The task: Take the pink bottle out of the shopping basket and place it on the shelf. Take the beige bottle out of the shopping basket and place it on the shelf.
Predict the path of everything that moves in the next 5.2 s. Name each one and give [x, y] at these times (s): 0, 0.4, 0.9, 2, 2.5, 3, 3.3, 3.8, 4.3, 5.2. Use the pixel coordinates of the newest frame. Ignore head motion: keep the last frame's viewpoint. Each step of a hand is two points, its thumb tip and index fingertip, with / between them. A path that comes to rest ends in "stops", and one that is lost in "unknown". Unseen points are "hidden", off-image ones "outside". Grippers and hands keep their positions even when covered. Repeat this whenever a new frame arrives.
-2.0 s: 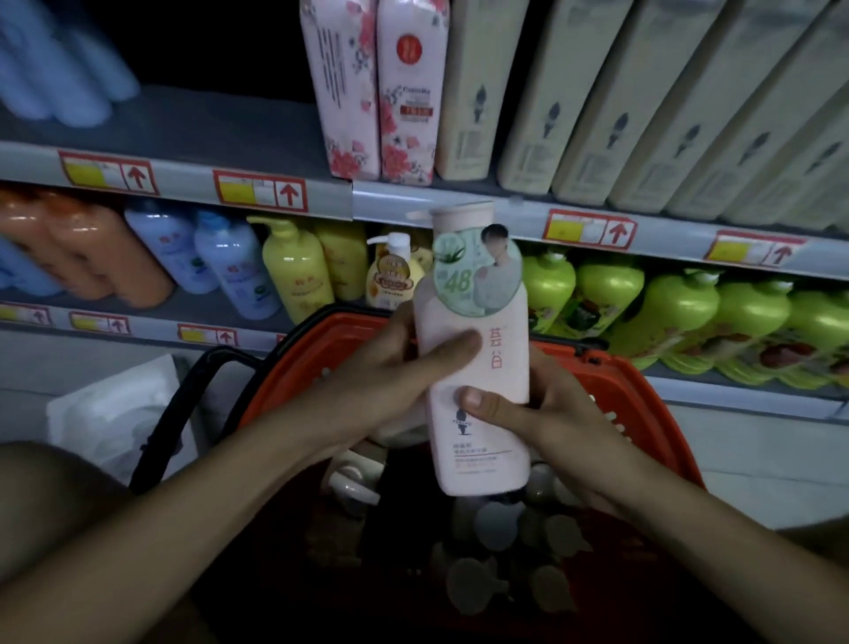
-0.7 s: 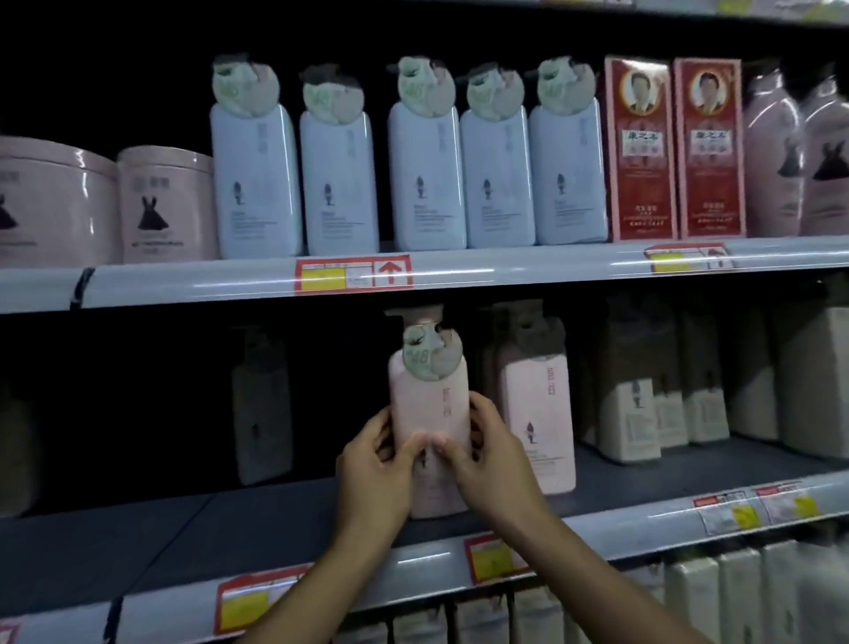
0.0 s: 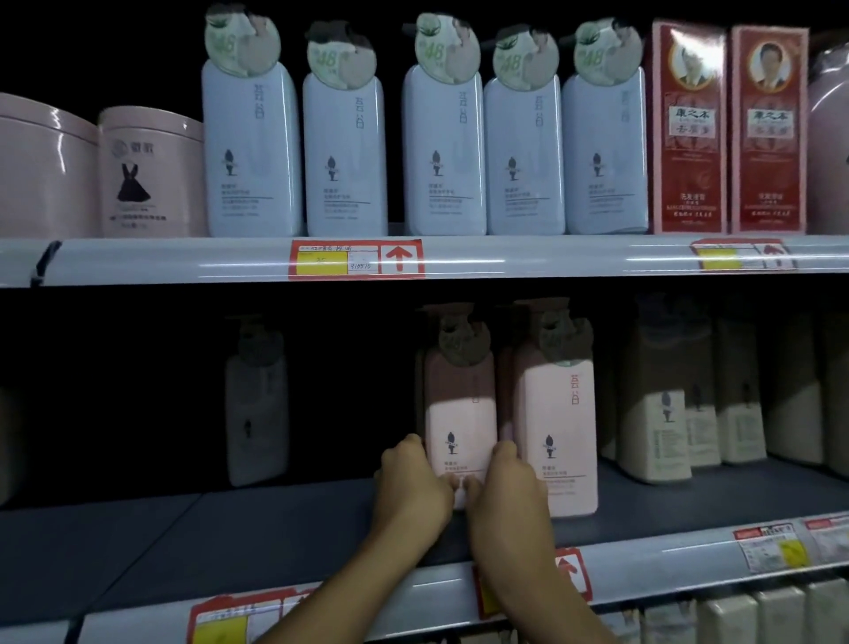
left hand: [453, 476]/[434, 453] [444, 478]/[426, 455] [403, 547]/[402, 511] outside unknown
right hand: [474, 472]/[491, 453] [467, 469]/[485, 447] [425, 567]/[423, 547] outside outside outside outside outside unknown

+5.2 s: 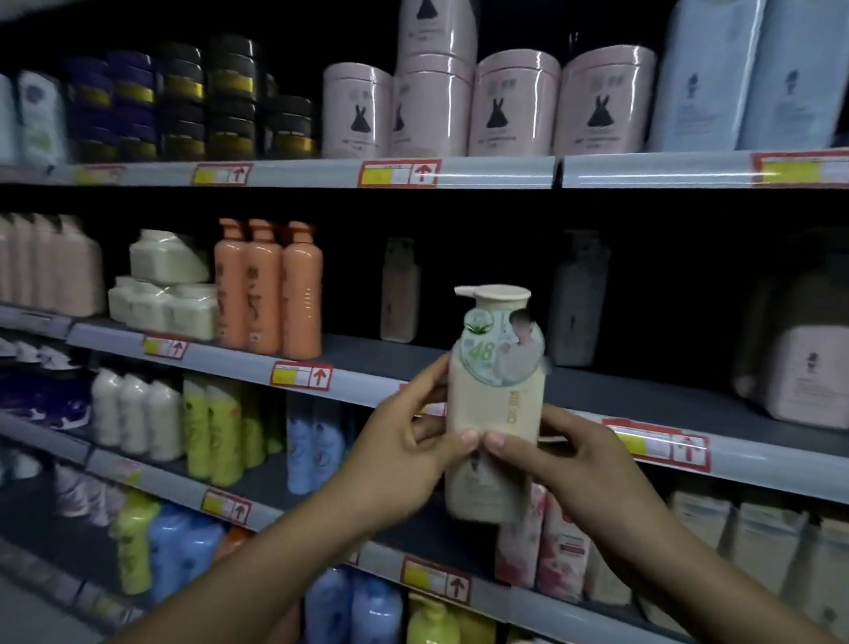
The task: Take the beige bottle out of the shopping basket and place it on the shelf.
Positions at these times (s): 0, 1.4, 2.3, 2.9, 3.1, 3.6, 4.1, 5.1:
beige pump bottle: [494, 412] [381, 296] hidden hidden hidden hidden hidden hidden
left hand: [469, 432]/[462, 354] [368, 329]/[365, 312] outside outside outside outside outside outside
right hand: [492, 441]/[491, 412] [391, 339]/[400, 329] outside outside outside outside outside outside

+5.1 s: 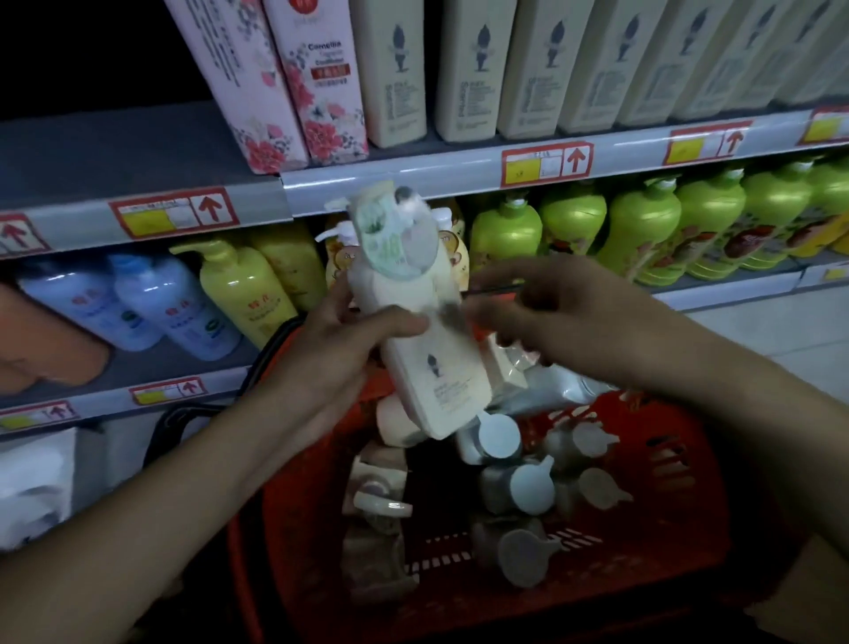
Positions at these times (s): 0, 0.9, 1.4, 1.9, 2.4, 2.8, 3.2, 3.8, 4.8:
beige pump bottle: [577, 442] [577, 442] [577, 442] [577, 442] [577, 442] [577, 442] [577, 451] [568, 427] [478, 351]

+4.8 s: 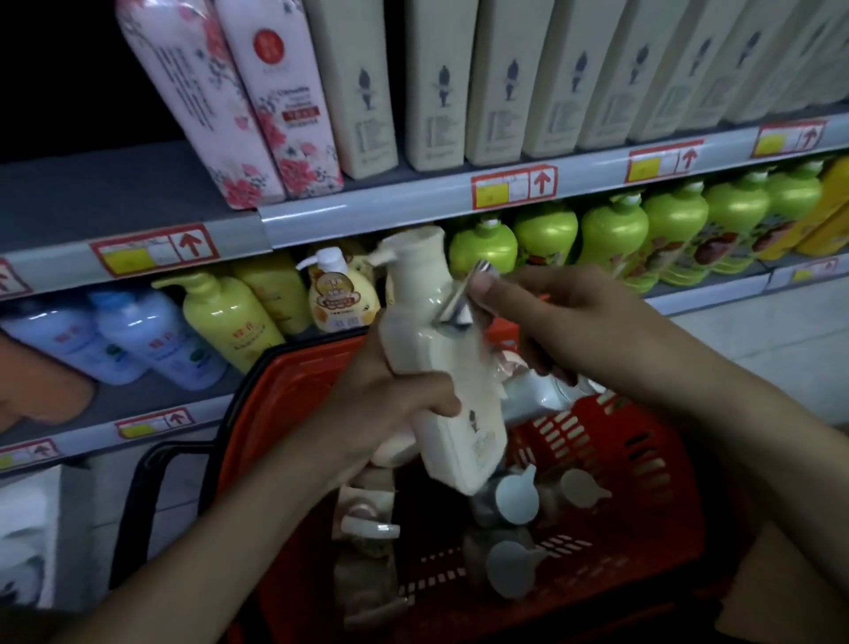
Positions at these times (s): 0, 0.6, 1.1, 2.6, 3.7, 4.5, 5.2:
beige pump bottle: [444, 378] [199, 196] hidden hidden hidden hidden hidden
beige pump bottle: [570, 489] hidden hidden hidden [544, 469] [548, 407] [433, 381]
left hand: [451, 407]/[455, 328] [253, 328]/[219, 229] unknown
right hand: [475, 272]/[475, 317] [263, 359]/[272, 256] unknown

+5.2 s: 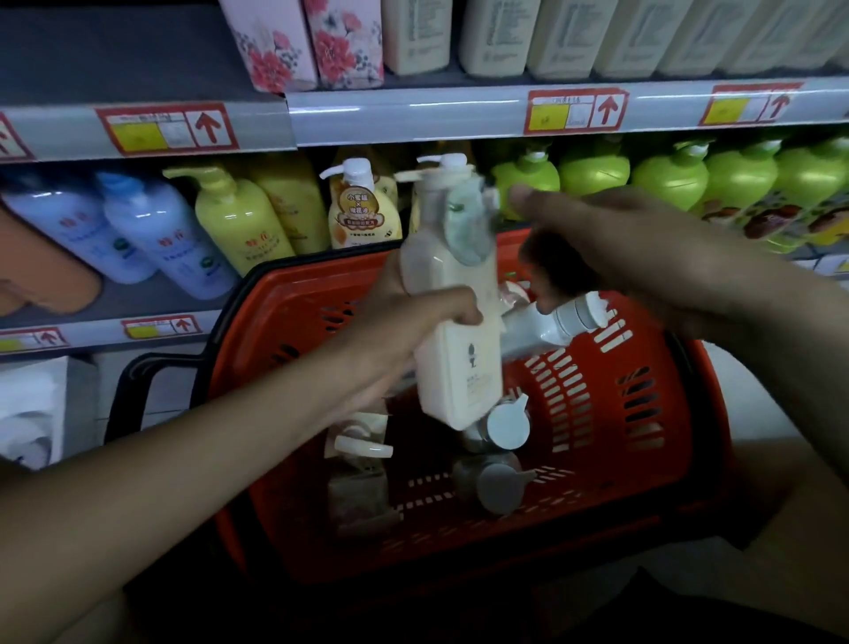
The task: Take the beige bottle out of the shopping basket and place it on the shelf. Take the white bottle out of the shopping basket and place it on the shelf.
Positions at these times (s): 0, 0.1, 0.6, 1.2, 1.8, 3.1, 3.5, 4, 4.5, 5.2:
beige pump bottle: [455, 312] [455, 290] [400, 250] hidden hidden hidden hidden hidden hidden hidden
bluish white pump bottle: [468, 380] [468, 380] [468, 380] [468, 380] [468, 380] [468, 380] [457, 377] [460, 377] [455, 377] [447, 367]
left hand: [475, 317]/[461, 261] [453, 279]/[472, 241] [392, 232]/[417, 199] unknown
right hand: [507, 190]/[517, 269] [478, 243]/[496, 283] [433, 248]/[415, 236] unknown

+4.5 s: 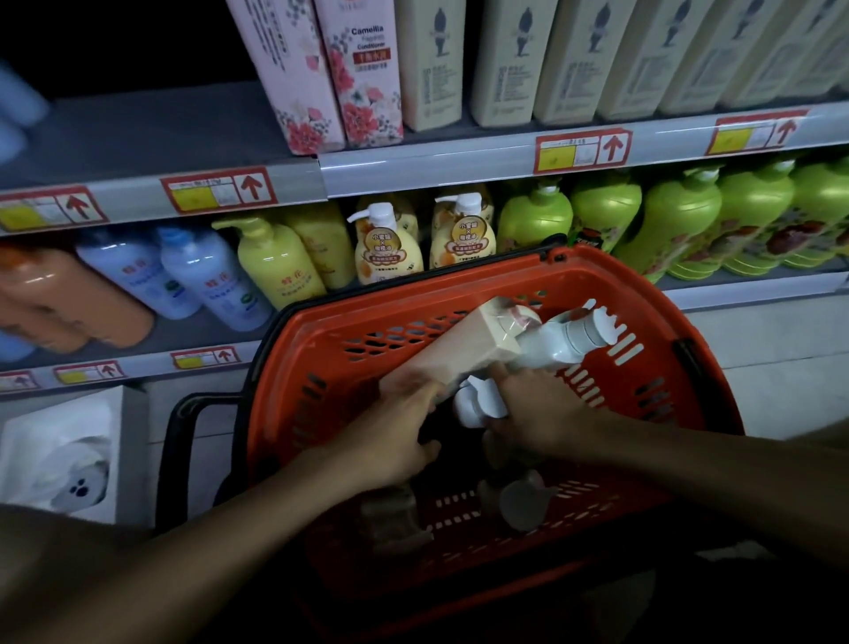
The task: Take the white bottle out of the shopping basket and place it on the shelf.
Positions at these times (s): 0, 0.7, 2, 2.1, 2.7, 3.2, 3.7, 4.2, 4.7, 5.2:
bluish white pump bottle: [478, 401] [465, 392] [429, 242] [427, 245] outside hidden hidden outside outside outside
left hand: [439, 443]/[448, 397] [454, 435]/[460, 356] [408, 293]/[395, 250] [416, 302]/[399, 242] [317, 103]/outside unknown
right hand: [484, 421]/[483, 376] [476, 402]/[469, 356] [436, 268]/[414, 217] [443, 273]/[416, 220] outside unknown

